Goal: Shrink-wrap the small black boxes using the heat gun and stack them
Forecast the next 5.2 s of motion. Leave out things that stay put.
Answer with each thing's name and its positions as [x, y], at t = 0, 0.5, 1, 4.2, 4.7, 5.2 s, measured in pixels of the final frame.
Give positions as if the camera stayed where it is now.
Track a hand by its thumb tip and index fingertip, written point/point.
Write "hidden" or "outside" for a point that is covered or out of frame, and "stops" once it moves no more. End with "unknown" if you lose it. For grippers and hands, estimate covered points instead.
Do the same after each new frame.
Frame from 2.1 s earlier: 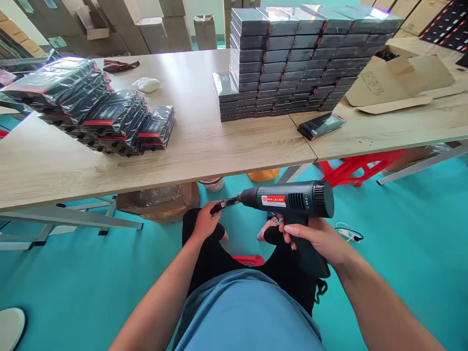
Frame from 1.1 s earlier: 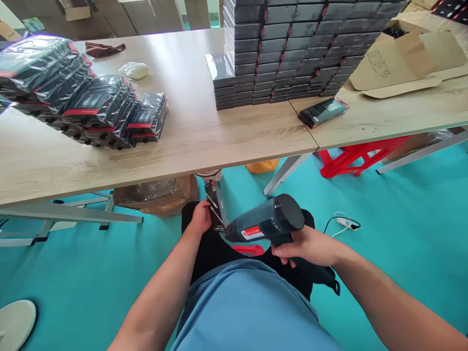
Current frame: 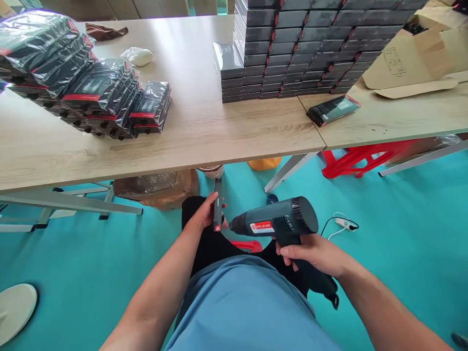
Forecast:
black heat gun: [279, 222] [268, 202] [272, 215] [315, 211] [306, 210] [301, 201]
small black cable box: [218, 204] [218, 201] [208, 199] hidden [218, 188] [211, 192]
left hand: [217, 192]/[220, 199] [221, 192]/[219, 196] [204, 192]/[213, 191] unknown
right hand: [279, 252]/[275, 249] [264, 233]/[265, 233] [266, 239]/[262, 237] [316, 239]/[303, 231] [292, 236]/[283, 230] [291, 223]/[282, 219]

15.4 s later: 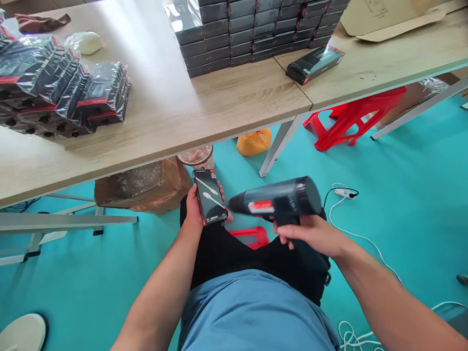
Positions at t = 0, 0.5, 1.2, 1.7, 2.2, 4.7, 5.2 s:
black heat gun: [280, 202] [280, 213] [281, 205] [276, 210] [276, 205] hidden [326, 188]
small black cable box: [210, 196] [201, 186] [200, 185] [204, 193] [209, 193] hidden hidden
left hand: [197, 184]/[216, 181] [185, 176]/[205, 170] [182, 176]/[202, 169] [189, 183]/[199, 183] [193, 185]/[206, 184] unknown
right hand: [278, 230]/[275, 228] [276, 239]/[271, 238] [269, 235]/[266, 236] [276, 235]/[269, 232] [270, 231]/[266, 231] unknown

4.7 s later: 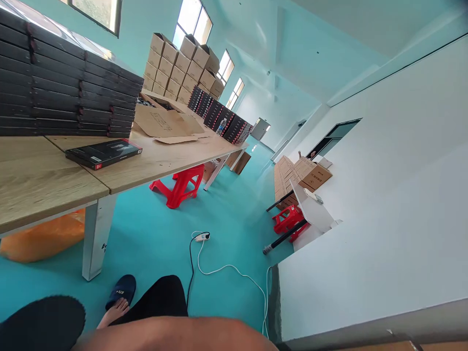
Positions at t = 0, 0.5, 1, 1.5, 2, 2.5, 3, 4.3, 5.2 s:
black heat gun: hidden [148, 295] [157, 307] [120, 342] [105, 330] [72, 340] [127, 327] outside outside

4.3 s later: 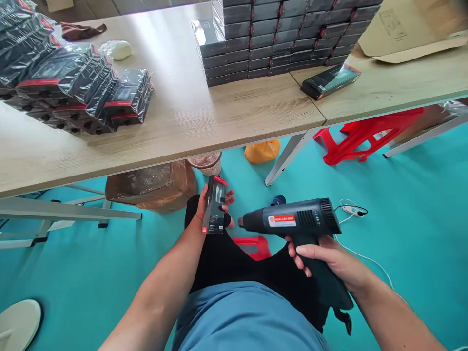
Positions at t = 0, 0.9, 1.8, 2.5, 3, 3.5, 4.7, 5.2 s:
black heat gun: [296, 220] [275, 210] [275, 215] [288, 205] [291, 207] [279, 198] [297, 198] [290, 200]
small black cable box: [215, 205] [208, 194] [210, 191] [210, 191] [213, 190] hidden hidden [224, 190]
left hand: [208, 181]/[226, 184] [201, 186]/[211, 184] [196, 187]/[206, 183] [194, 186]/[203, 181] [205, 184]/[211, 178] unknown
right hand: [298, 249]/[289, 244] [270, 234]/[266, 235] [270, 241]/[265, 238] [280, 229]/[272, 223] [278, 239]/[271, 235] [280, 229]/[274, 226] [285, 224]/[280, 223] [275, 223]/[270, 223]

